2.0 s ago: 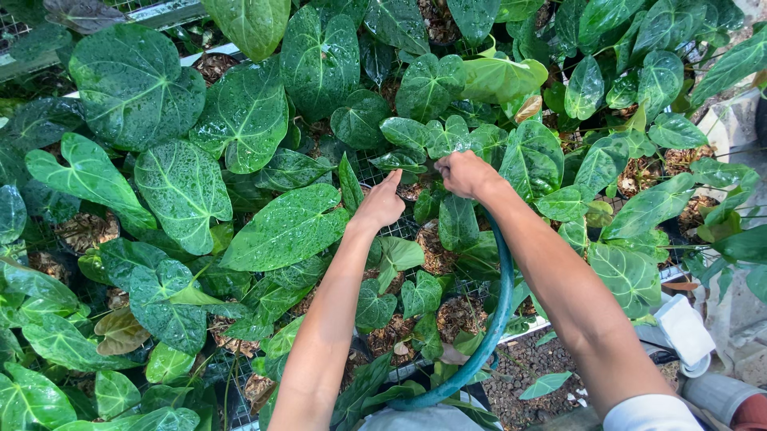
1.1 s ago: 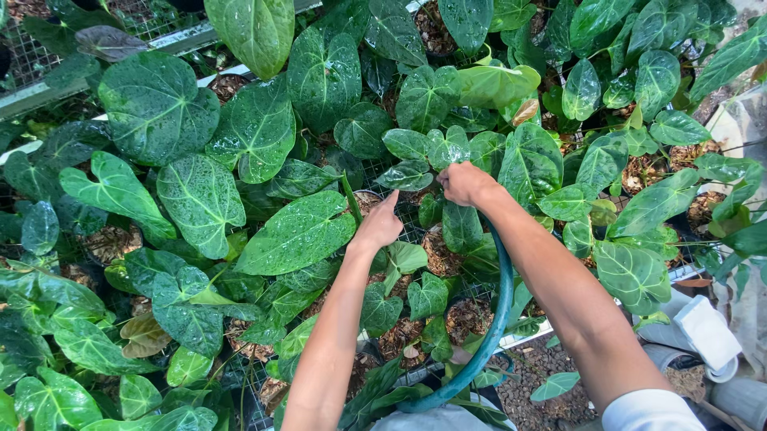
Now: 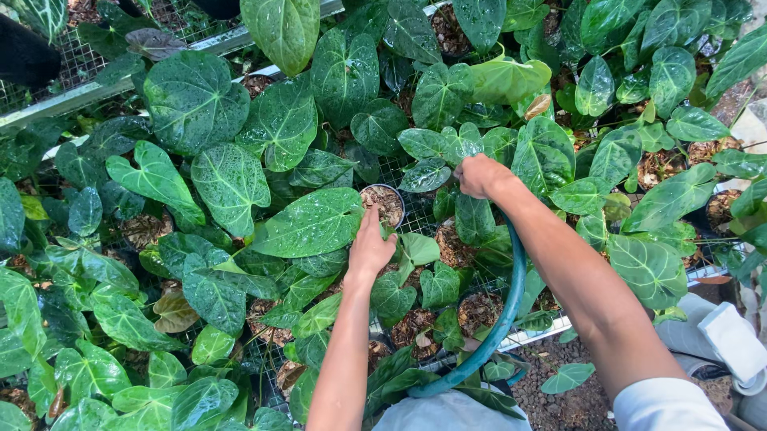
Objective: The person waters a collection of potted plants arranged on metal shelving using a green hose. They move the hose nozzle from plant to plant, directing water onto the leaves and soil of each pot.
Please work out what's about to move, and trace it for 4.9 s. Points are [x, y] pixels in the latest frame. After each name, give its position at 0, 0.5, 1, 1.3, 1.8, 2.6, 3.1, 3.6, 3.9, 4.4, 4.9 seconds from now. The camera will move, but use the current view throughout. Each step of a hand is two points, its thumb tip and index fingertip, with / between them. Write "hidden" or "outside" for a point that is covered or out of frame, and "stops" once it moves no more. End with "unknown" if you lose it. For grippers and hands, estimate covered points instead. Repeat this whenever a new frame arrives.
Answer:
green garden hose: [512, 306] [500, 323] [472, 317] [472, 319] [480, 322] [469, 329] [473, 329] [469, 330] [463, 329] [463, 324] [461, 315]
left hand: [392, 237]/[371, 204] [394, 244]/[369, 213] [394, 246]/[368, 216] stops
right hand: [465, 180]/[454, 174] [420, 201]/[411, 199] [399, 202]/[389, 193] [395, 207]/[392, 196] [386, 205]/[379, 202] [382, 203]/[379, 203] [395, 213]/[392, 209] [393, 210]/[398, 203] [383, 205]/[388, 199] [381, 198]/[378, 194] [390, 203]/[375, 197]

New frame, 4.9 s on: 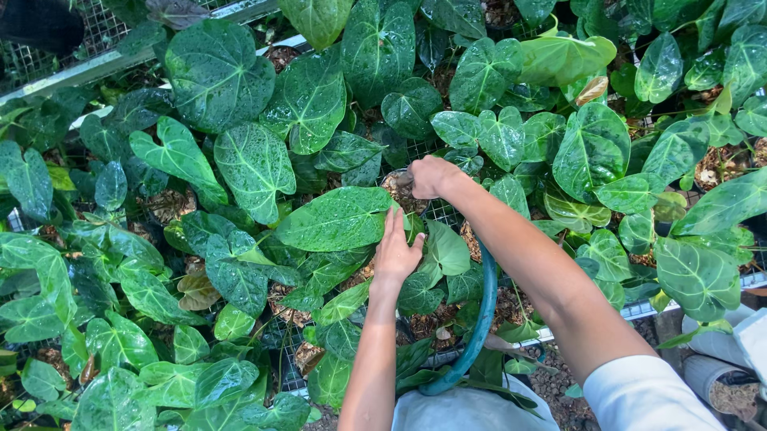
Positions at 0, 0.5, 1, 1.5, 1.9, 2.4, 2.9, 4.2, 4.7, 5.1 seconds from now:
green garden hose: [487, 311] [499, 319] [496, 325] [500, 318] [492, 269] [483, 227] [473, 205] [524, 205] [546, 202] [530, 202]
left hand: [422, 236]/[396, 206] [421, 237]/[395, 206] [418, 238]/[393, 209] [420, 233]/[395, 205] [426, 195]/[417, 180] [430, 156]/[420, 142] [452, 263]/[465, 283] [535, 282]/[559, 290] [505, 283]/[521, 296] [418, 147]/[422, 139]
right hand: [419, 189]/[402, 181] [423, 199]/[419, 195] [420, 205]/[418, 202] [422, 196]/[410, 187] [407, 141]/[395, 133] [411, 99]/[402, 98] [411, 97]/[403, 97] [407, 112]/[400, 112] [421, 103]/[415, 106] [417, 100]/[408, 102]

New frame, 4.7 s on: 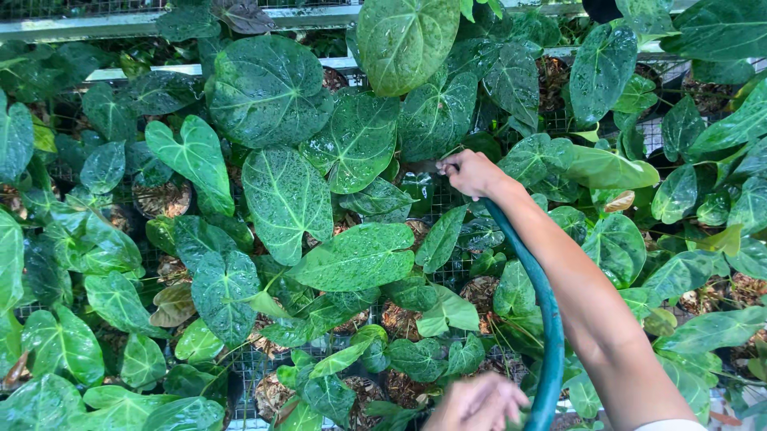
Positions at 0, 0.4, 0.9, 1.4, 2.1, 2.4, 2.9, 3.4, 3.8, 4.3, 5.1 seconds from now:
green garden hose: [548, 302] [534, 299] [537, 292] [546, 288] [549, 287] [550, 285] [550, 288] [561, 288] [574, 294] [561, 312] [550, 316]
left hand: [505, 391]/[516, 406] [446, 226]/[450, 217] [441, 209]/[423, 184] [446, 210]/[429, 187] [445, 211]/[430, 186] [445, 209]/[430, 186] [446, 207]/[431, 185] [447, 208]/[431, 186] [481, 203]/[464, 183] [482, 193]/[476, 178] [460, 190]/[447, 165]
right hand: [449, 170]/[441, 170] [448, 169]/[437, 165] [443, 165]/[434, 154] [450, 162]/[441, 153] [450, 159]/[441, 151] [449, 162]/[439, 152] [452, 163]/[445, 155] [489, 170]/[478, 160] [516, 160]/[506, 151] [517, 169]/[512, 163] [505, 175]/[497, 164]

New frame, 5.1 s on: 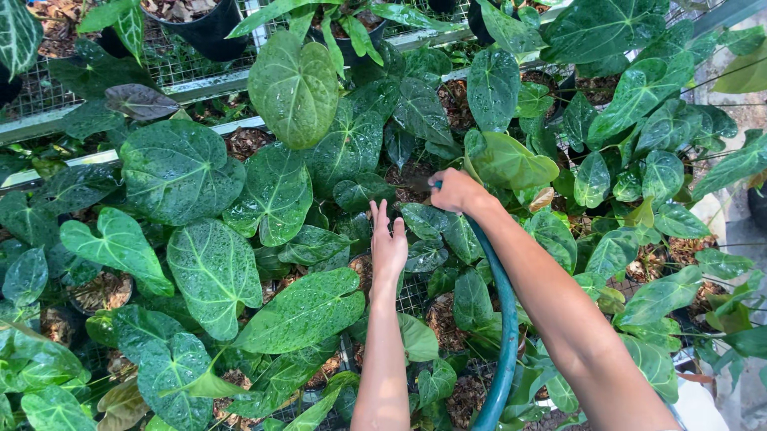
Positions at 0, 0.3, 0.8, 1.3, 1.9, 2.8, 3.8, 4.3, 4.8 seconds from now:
green garden hose: [509, 318] [511, 315] [521, 306] [517, 305] [519, 304] [463, 290] [446, 284] [440, 281] [431, 283]
left hand: [398, 217]/[382, 196] [404, 218]/[394, 200] [410, 204]/[393, 182] [391, 214]/[372, 192] [391, 218]/[370, 197] [377, 217]/[356, 198] [377, 188]/[339, 160] [377, 190]/[344, 164] [374, 187]/[346, 159]
right hand: [438, 194]/[430, 184] [445, 193]/[435, 181] [442, 190]/[434, 184] [440, 179]/[433, 173] [443, 183]/[435, 178] [386, 158]/[388, 152] [414, 124]/[412, 117] stops

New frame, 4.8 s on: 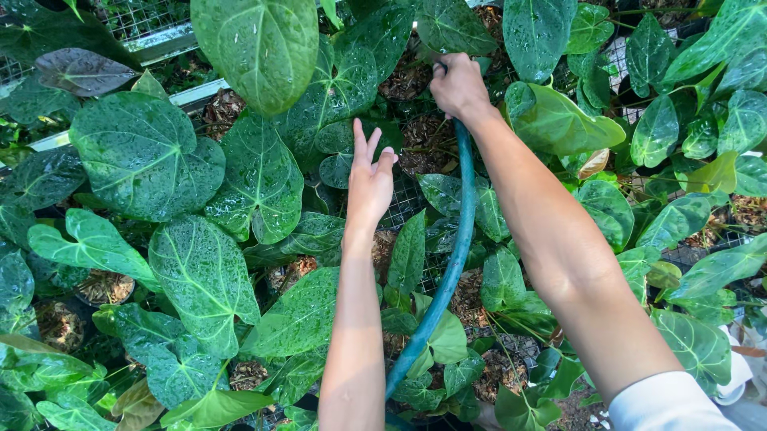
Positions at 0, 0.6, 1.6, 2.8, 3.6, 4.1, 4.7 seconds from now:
green garden hose: [458, 257] [455, 258] [444, 255] [433, 253] [428, 272] [419, 275] [412, 278]
left hand: [388, 152]/[351, 118] [385, 144]/[351, 114] [369, 148]/[338, 122] [363, 150]/[332, 125] [347, 149]/[311, 122] [348, 150]/[312, 118] [350, 147]/[309, 110]
right hand: [436, 63]/[435, 62] [435, 68]/[433, 61] [426, 73]/[421, 67] [429, 78]/[427, 72] [371, 105]/[363, 99] [365, 112]/[362, 111] [360, 115]/[364, 114]

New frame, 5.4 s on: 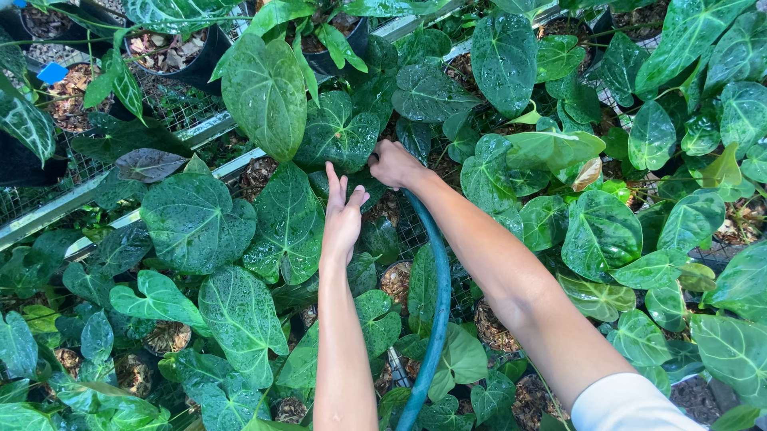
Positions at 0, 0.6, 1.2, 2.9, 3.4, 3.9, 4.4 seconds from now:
green garden hose: [442, 304] [447, 305] [452, 303] [473, 216] [471, 257] [461, 272] [458, 299]
left hand: [360, 188]/[324, 163] [357, 187]/[324, 164] [357, 188]/[324, 166] [456, 327]/[463, 358] [466, 342]/[487, 385] [435, 288]/[475, 309] [396, 161]/[394, 136]
right hand: [371, 160]/[371, 159] [372, 158]/[373, 156] [372, 157]/[374, 157] [387, 12]/outside [385, 46]/[385, 36] [387, 42]/[391, 30] [394, 55]/[396, 45]

